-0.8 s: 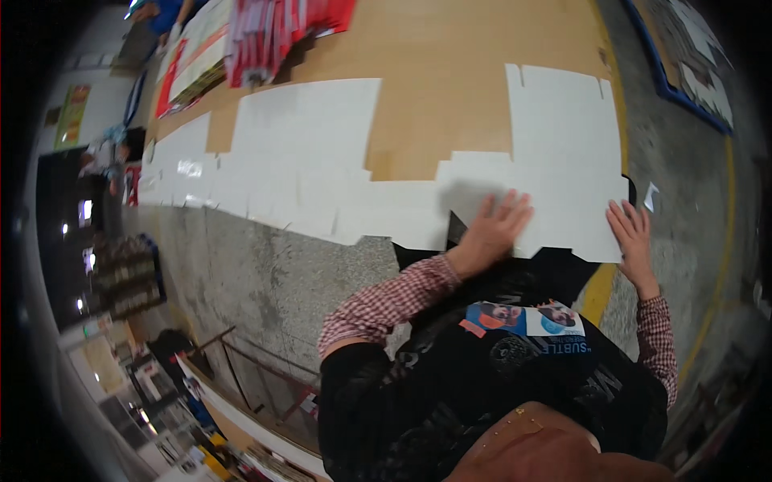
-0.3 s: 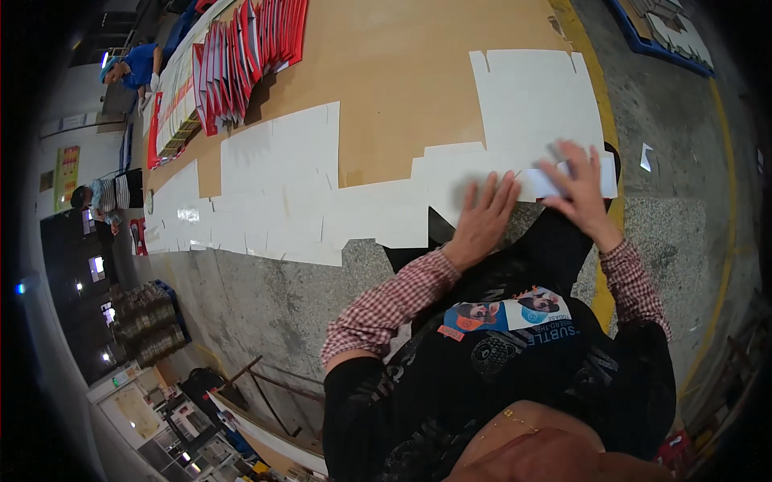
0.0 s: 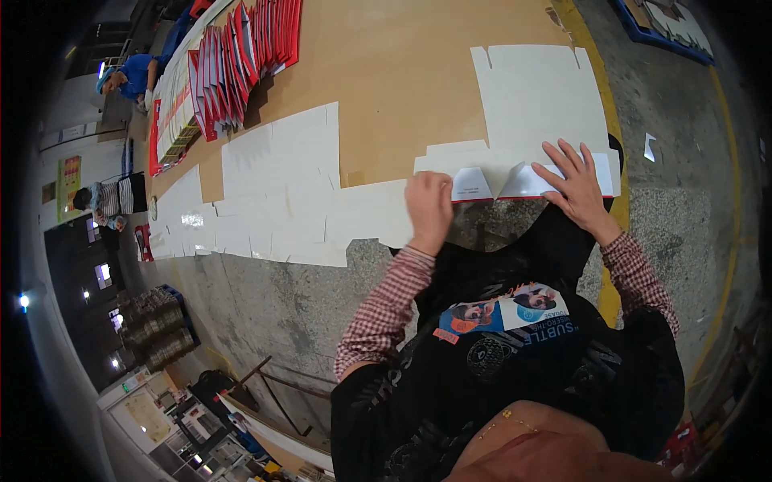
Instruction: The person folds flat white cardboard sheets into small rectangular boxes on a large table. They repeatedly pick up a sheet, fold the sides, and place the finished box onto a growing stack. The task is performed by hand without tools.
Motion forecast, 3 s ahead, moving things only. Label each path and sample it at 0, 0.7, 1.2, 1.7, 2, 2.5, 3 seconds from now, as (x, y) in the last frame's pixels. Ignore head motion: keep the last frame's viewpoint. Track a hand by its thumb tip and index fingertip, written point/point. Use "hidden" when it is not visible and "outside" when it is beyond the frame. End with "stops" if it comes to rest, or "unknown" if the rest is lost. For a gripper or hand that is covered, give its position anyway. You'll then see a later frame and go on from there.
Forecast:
red and white cardboard box blank: (519, 147) (513, 123) (498, 131) (498, 140) (504, 143) (510, 131) (517, 131)
left hand: (449, 191)/(447, 173) (511, 233)/(508, 186) (427, 189)/(411, 182) (408, 256)/(416, 227) (396, 221)/(390, 220) (485, 217)/(450, 152) (483, 185)/(472, 148)
right hand: (542, 194)/(535, 164) (538, 177)/(532, 133) (528, 177)/(524, 140) (477, 220)/(451, 194) (479, 225)/(454, 196) (511, 195)/(481, 160) (505, 202)/(489, 166)

